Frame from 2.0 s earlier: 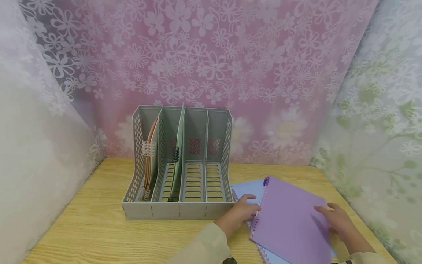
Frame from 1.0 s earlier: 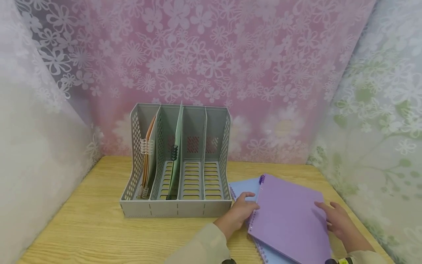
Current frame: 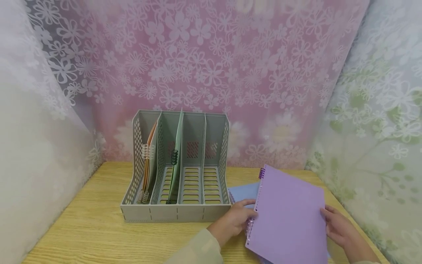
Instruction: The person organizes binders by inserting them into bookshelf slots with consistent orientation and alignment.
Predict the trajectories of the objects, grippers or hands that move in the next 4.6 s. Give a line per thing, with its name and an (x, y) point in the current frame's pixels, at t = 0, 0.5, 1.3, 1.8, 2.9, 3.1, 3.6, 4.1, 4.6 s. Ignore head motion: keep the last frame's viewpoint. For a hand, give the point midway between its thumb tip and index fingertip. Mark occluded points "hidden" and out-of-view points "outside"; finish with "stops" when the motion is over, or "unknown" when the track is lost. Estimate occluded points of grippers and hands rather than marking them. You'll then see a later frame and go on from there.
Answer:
purple spiral binder: (288, 217) (282, 218) (262, 216) (247, 216) (228, 215) (226, 215) (222, 212) (212, 200) (198, 187)
left hand: (262, 207) (257, 212) (238, 213) (226, 217) (207, 221) (206, 220) (202, 218) (192, 207) (180, 198)
right hand: (320, 203) (317, 200) (296, 195) (281, 194) (261, 193) (260, 193) (259, 188) (254, 189) (241, 194)

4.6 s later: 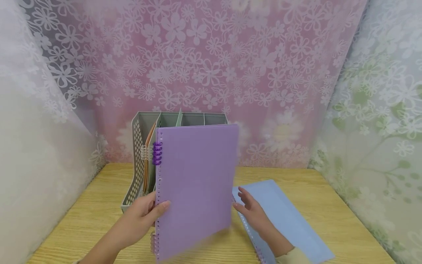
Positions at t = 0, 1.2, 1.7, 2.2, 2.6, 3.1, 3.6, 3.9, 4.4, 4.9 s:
purple spiral binder: (195, 188) (167, 149) (177, 148) (180, 144) (188, 139) (192, 136) (196, 139) (196, 141) (198, 145) (200, 151)
left hand: (176, 199) (158, 183) (166, 179) (174, 174) (182, 162) (190, 159) (197, 162) (197, 163) (198, 167) (201, 169)
right hand: (240, 194) (230, 192) stops

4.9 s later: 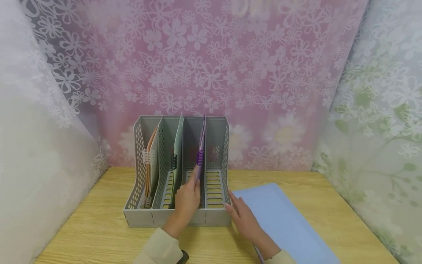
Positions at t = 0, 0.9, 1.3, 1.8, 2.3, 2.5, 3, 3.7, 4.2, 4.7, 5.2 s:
left hand: (203, 172) (208, 170) (210, 171) (210, 174) (214, 178) (222, 185) (243, 212) (246, 225) stops
right hand: (232, 195) (232, 195) (232, 195) (232, 195) (235, 212) (240, 216) (256, 212) (267, 211) (279, 210) (285, 205) (291, 200)

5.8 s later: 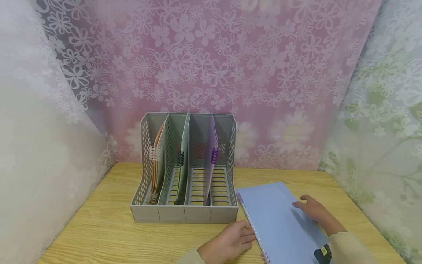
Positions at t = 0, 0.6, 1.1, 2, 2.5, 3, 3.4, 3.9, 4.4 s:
light blue spiral binder: (284, 224) (284, 225) (281, 225) (280, 222) (277, 220) (276, 217) (274, 219) (272, 220) (266, 219)
left hand: (253, 228) (253, 229) (254, 225) (253, 217) (251, 214) (247, 211) (251, 215) (252, 225) (244, 226)
right hand: (301, 200) (302, 203) (304, 209) (308, 211) unknown

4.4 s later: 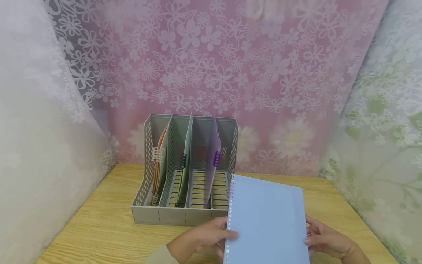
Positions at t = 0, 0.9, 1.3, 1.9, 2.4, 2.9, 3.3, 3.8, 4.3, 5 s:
light blue spiral binder: (267, 224) (253, 221) (245, 212) (242, 203) (236, 192) (231, 178) (224, 175) (225, 171) (223, 164) (226, 155)
left hand: (245, 230) (232, 228) (228, 216) (228, 208) (222, 198) (220, 190) (216, 183) (218, 179) (216, 175) (220, 170)
right hand: (302, 227) (288, 223) (280, 206) (263, 203) (256, 205) (247, 204) (239, 200) stops

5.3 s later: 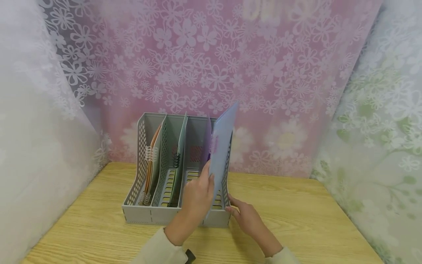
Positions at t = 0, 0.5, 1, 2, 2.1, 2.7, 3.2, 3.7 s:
light blue spiral binder: (222, 153) (231, 149) (233, 149) (230, 151) (230, 151) (231, 154) (230, 155) (229, 157)
left hand: (218, 169) (229, 168) (232, 168) (228, 170) (228, 170) (230, 172) (231, 174) (231, 180)

